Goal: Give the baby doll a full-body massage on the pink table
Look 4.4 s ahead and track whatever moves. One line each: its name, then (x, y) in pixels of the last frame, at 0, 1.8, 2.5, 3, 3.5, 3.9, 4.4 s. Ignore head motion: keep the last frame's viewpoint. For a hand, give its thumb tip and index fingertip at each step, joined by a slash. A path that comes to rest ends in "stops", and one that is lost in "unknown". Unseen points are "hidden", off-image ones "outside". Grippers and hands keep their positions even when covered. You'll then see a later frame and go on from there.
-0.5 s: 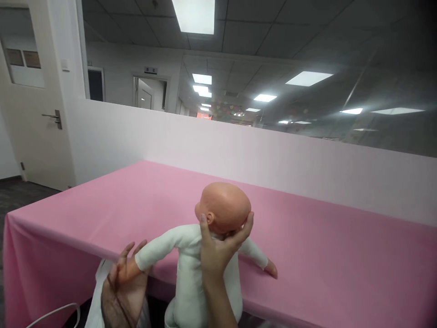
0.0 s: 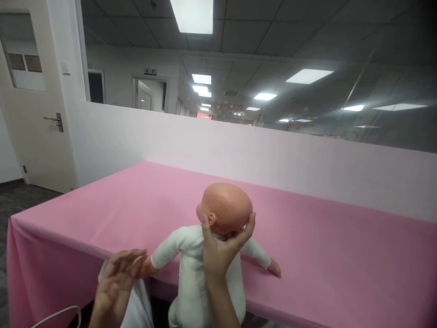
baby doll in white bodysuit: (210, 272) (208, 222) (201, 226) (198, 228) (202, 220) stops
right hand: (206, 215)/(254, 214) (208, 167)/(239, 165) (204, 187)/(224, 189) (204, 189)/(219, 193) unknown

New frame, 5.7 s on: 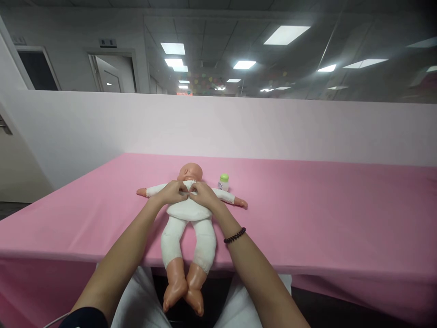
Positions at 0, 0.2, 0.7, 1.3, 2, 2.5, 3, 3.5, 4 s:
left hand: (186, 196)/(188, 197) (186, 195)/(188, 198) (185, 202)/(186, 201) (188, 205)/(187, 204) (187, 210)/(186, 207) (188, 214)/(187, 211) (187, 221)/(185, 211) (190, 208)/(187, 204) (186, 210)/(182, 207)
right hand: (190, 194)/(190, 195) (191, 193)/(191, 196) (191, 200)/(193, 202) (192, 205)/(192, 203) unknown

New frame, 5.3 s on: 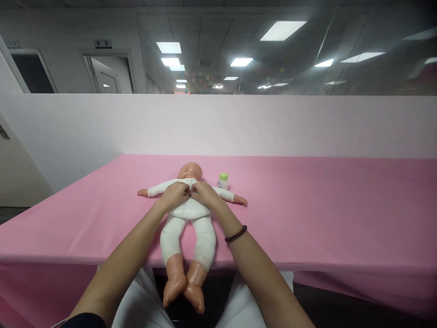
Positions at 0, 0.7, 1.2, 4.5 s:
left hand: (189, 193)/(189, 195) (186, 188)/(188, 188) (187, 183)/(188, 178) unknown
right hand: (193, 193)/(193, 195) (194, 188)/(192, 190) (196, 182)/(194, 180) (194, 167)/(212, 160)

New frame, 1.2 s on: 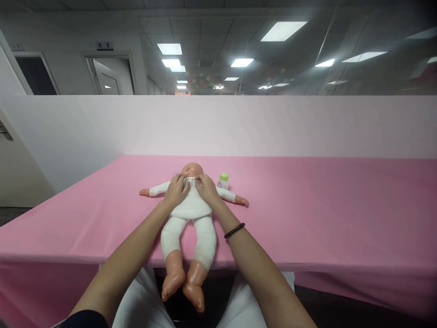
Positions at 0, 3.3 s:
right hand: (197, 182)/(195, 181) (195, 168)/(213, 161)

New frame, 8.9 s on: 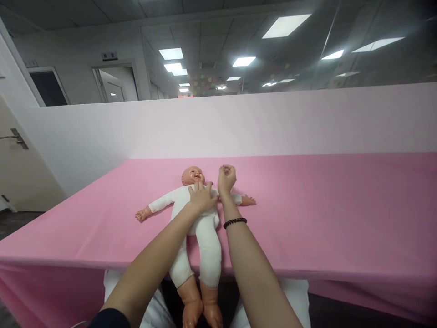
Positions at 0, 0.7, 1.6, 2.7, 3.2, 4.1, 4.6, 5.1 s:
left hand: (217, 193)/(210, 184) (187, 176)/(185, 173) (180, 178)/(186, 177) (193, 179)/(189, 174) (192, 178)/(190, 175) (192, 178)/(192, 174) (192, 183)/(189, 174) (190, 184)/(189, 174)
right hand: (223, 168)/(223, 167) (202, 174)/(200, 176) (213, 168)/(210, 174) (200, 178)/(200, 175) (199, 178)/(199, 176) (198, 179)/(198, 175) (196, 184)/(197, 175) (197, 184)/(197, 175)

